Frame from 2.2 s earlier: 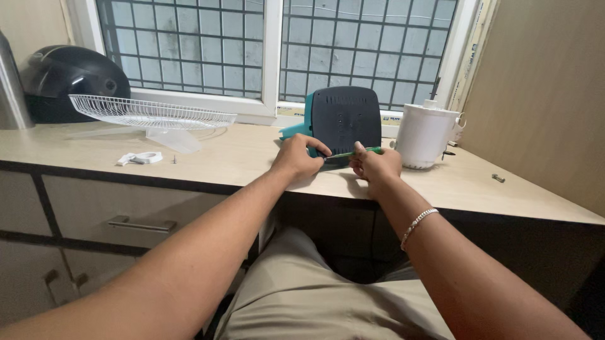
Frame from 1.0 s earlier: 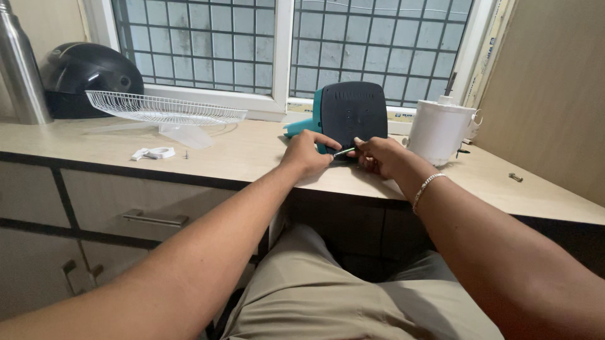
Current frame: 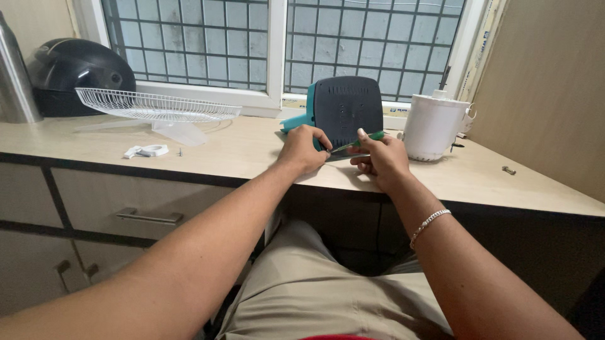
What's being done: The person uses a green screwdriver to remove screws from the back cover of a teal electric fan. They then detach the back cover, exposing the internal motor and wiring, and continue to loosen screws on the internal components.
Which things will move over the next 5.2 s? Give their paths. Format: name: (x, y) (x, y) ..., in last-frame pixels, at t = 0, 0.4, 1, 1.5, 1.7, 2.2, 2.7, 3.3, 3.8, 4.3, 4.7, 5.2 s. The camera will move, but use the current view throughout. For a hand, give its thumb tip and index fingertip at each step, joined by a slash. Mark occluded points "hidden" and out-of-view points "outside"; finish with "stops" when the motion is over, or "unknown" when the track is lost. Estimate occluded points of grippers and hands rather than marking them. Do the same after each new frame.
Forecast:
green screwdriver: (359, 142) (359, 140) (355, 137) (361, 144) (360, 144) (351, 146) (353, 143) (352, 143) (346, 145) (348, 142) (350, 143) (358, 146)
left hand: (326, 156)/(328, 151) (328, 154)/(327, 149) (325, 155)/(321, 113) (323, 168)/(328, 142) (322, 164)/(328, 148) (324, 159)/(329, 153) (323, 160)/(327, 153) (321, 160)/(323, 154) (321, 159)/(322, 153) (320, 159)/(324, 152) (324, 161)/(327, 154) (326, 161)/(330, 157)
right hand: (360, 131)/(359, 142) (359, 130)/(359, 140) (358, 126)/(356, 139) (356, 130)/(358, 147) (356, 130)/(357, 145) (348, 139)/(352, 152) (356, 136)/(356, 146) (352, 137)/(352, 144) (342, 148)/(339, 143) (348, 135)/(344, 138) (350, 133)/(347, 138) (356, 132)/(356, 147)

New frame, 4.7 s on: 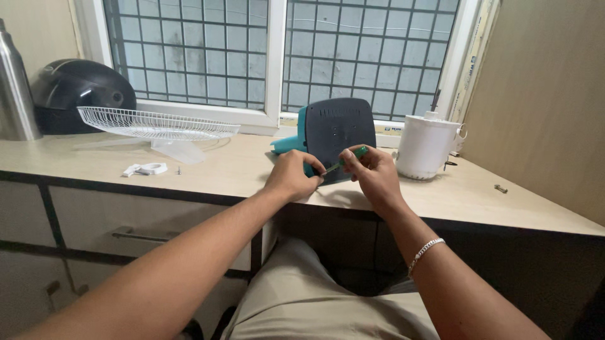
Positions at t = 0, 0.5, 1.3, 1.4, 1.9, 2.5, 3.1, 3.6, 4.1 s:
right hand: (345, 153)/(342, 157) (351, 151)/(351, 166) (349, 155)/(351, 162) (352, 155)/(353, 161) (352, 164)/(353, 163) (351, 164)/(353, 166) (349, 162)/(351, 165) (347, 161)/(350, 164) (345, 166)/(353, 159)

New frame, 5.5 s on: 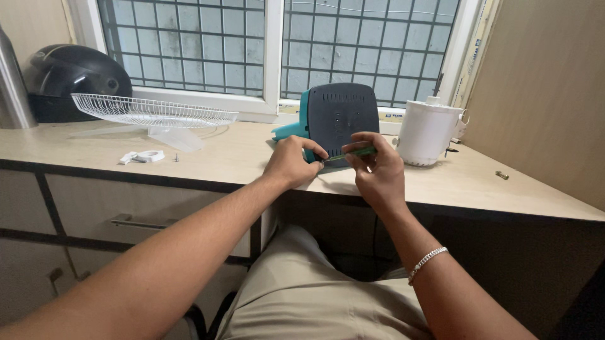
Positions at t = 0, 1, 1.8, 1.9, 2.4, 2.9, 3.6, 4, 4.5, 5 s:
green screwdriver: (352, 154) (380, 159) (344, 159) (344, 159) (346, 158) stops
left hand: (320, 166)/(324, 158) (319, 164)/(328, 156) (322, 163)/(336, 136) stops
right hand: (348, 155)/(353, 139) (371, 147)/(378, 143) (330, 161)/(337, 173) (330, 162)/(337, 173) (331, 162)/(337, 168) (330, 161)/(339, 171) (332, 161)/(340, 169) (330, 162)/(336, 167) (332, 163)/(337, 167) (332, 160)/(340, 171)

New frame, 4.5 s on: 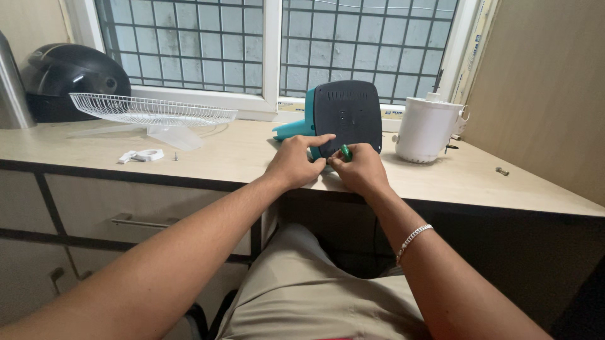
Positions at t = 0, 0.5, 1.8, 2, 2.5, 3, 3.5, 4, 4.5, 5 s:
green screwdriver: (346, 155) (348, 155) (347, 154) (349, 154) (346, 153) (347, 165) (320, 153) (305, 147) (318, 145) (319, 146)
small silver screw: hidden hidden hidden hidden (332, 150) (305, 140) hidden hidden hidden hidden
left hand: (319, 161)/(331, 136) (319, 161)/(332, 135) (315, 162)/(326, 138) (305, 156)/(311, 141) (330, 149)/(323, 142) (303, 140)/(301, 137) (290, 144)/(285, 145) (250, 141)/(251, 138) (178, 139)/(170, 131) (174, 151)/(175, 143)
right hand: (330, 160)/(335, 164) (330, 157)/(338, 169) (332, 160)/(339, 167) (332, 155)/(338, 166) (328, 150)/(334, 166) (337, 139)/(326, 151) (325, 127)/(309, 148) (314, 119)/(301, 145) (325, 121)/(312, 141) (325, 121)/(312, 140)

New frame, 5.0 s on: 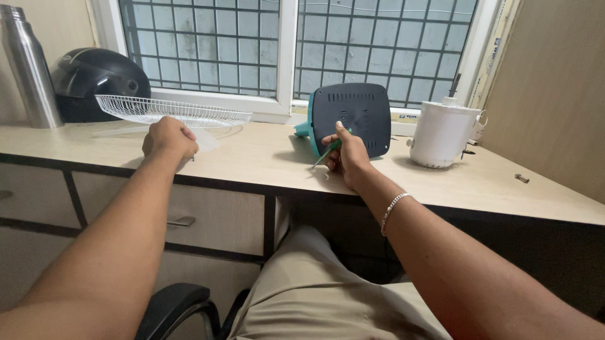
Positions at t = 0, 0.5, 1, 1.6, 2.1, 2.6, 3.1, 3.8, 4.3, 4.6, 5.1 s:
green screwdriver: (333, 147) (333, 148) (367, 148) (362, 153) (378, 145) (383, 148) (373, 149) (370, 149) (362, 150) stops
teal fan base with black cover: (349, 121) (349, 122) (351, 121) (352, 120) (344, 116) (330, 115) (333, 117) (352, 117) (344, 117) stops
small silver screw: (386, 147) (386, 147) (386, 147) (386, 147) (386, 147) (386, 147) (386, 147) (386, 147) (386, 147) (332, 159) (331, 158)
left hand: (192, 150)/(193, 143) (191, 140)/(194, 136) (305, 153)/(287, 139) (328, 149)/(311, 143) (311, 129)/(303, 134) (309, 115)/(283, 117) (321, 138)/(310, 130) (330, 144)/(330, 144) (328, 145)/(324, 142) stops
right hand: (340, 123)/(326, 142) (342, 123)/(328, 142) (384, 130)/(366, 148) (357, 134)/(357, 148) (385, 129)/(376, 145) (392, 131)/(381, 146) (371, 133)/(362, 151) (361, 137)/(374, 144) (362, 130)/(361, 146) (352, 136)/(356, 151) (349, 140)/(354, 153)

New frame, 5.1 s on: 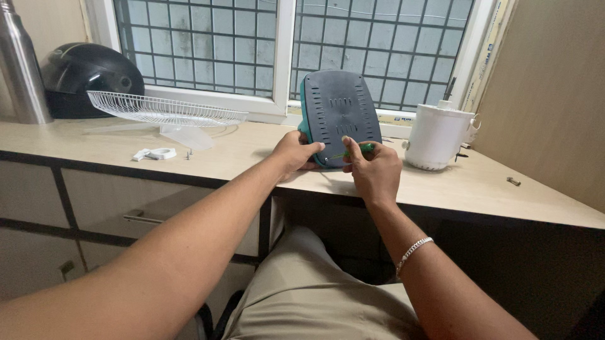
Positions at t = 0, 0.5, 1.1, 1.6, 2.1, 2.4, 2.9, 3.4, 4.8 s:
right hand: (344, 140)/(349, 154) (344, 140)/(348, 153) (342, 142)/(347, 153) (337, 148)/(347, 153) (343, 150)/(349, 142) (339, 151)/(351, 144) (340, 152)/(348, 139) (345, 154)/(347, 128) (340, 150)/(345, 131)

